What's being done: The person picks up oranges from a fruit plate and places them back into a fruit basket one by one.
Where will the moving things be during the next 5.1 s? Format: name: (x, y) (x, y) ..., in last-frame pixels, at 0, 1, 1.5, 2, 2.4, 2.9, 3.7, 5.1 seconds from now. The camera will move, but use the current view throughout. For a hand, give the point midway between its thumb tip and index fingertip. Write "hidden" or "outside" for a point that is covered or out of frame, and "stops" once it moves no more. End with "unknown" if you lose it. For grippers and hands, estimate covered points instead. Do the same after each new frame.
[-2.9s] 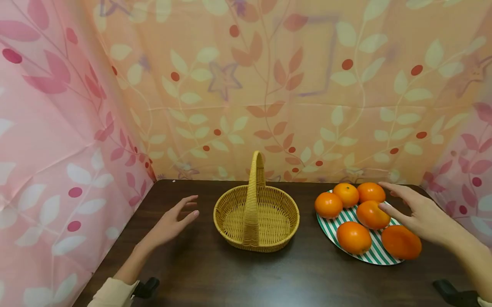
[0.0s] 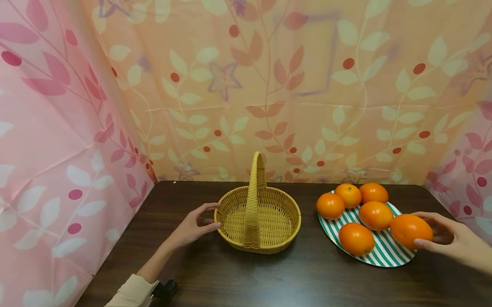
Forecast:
large orange: (411, 231) (381, 198) (353, 191) (326, 194) (306, 199) (294, 208) (281, 222) (251, 231)
right hand: (415, 228) (387, 197) (358, 190) (329, 192) (309, 198) (296, 208) (290, 215) (365, 207)

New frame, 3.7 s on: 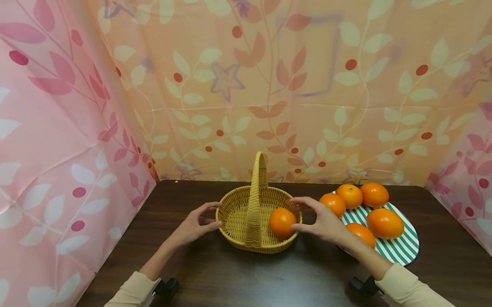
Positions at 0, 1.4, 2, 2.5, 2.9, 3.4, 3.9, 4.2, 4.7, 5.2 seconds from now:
large orange: (283, 222) (253, 229) stops
large orange: (385, 223) (385, 223) (385, 223) (385, 223) (385, 223) (384, 222) (387, 217) (389, 211) (380, 201) (363, 196)
right hand: (292, 215) (367, 207) (394, 206) (392, 213) (392, 217) (389, 220) (393, 216) (397, 210) (387, 200) (369, 195)

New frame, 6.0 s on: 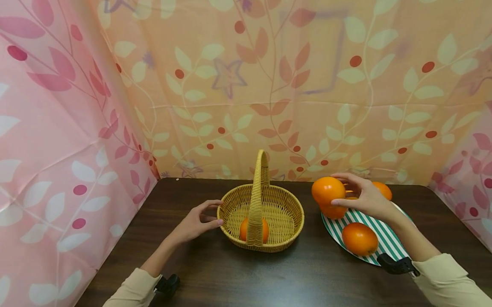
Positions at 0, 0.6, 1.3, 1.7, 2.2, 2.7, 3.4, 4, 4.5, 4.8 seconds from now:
large orange: (328, 191) (304, 200) (288, 212) (286, 216) (272, 206) stops
right hand: (333, 189) (306, 198) (290, 211) (287, 217) (298, 210) (325, 203) (355, 207) (366, 221) (365, 226) (362, 234)

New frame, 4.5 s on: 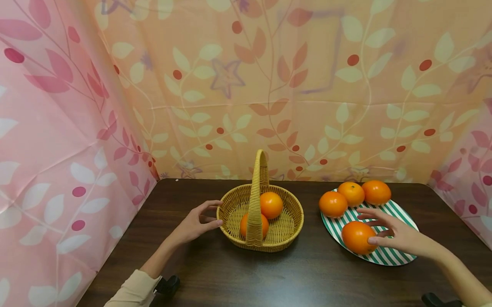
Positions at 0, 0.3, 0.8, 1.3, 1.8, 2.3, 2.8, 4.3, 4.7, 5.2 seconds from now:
large orange: (359, 237) (359, 237) (361, 231) (357, 223) (337, 212) (315, 204) (298, 205) (272, 225) stops
right hand: (364, 225) (362, 233) (363, 228) (360, 221) (341, 210) (318, 202) (301, 204) (306, 210) (328, 208) (345, 203)

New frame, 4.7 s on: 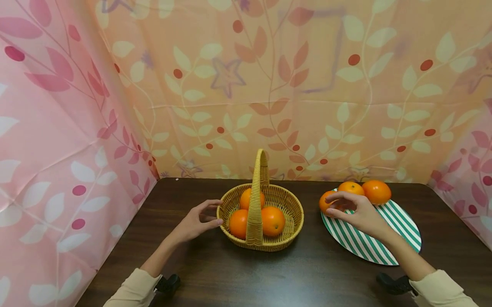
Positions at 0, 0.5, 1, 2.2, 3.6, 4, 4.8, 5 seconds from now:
medium orange: (332, 204) (332, 204) (332, 204) (333, 204) (324, 194) (307, 194) (285, 199) (284, 200)
right hand: (328, 207) (345, 203) (344, 202) (335, 204) (327, 195) (310, 193) (289, 199) (288, 201)

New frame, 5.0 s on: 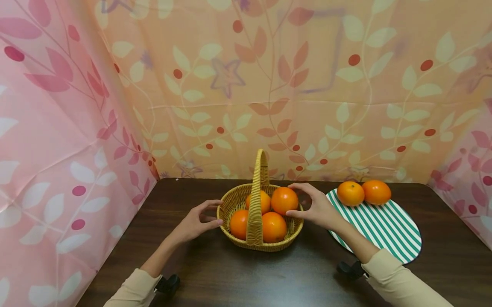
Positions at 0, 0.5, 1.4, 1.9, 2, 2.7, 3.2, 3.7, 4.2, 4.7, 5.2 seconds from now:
medium orange: (284, 200) (275, 204) stops
right hand: (288, 201) (291, 203) (332, 196) (355, 190) (357, 190) (355, 187) (350, 187) (347, 190) stops

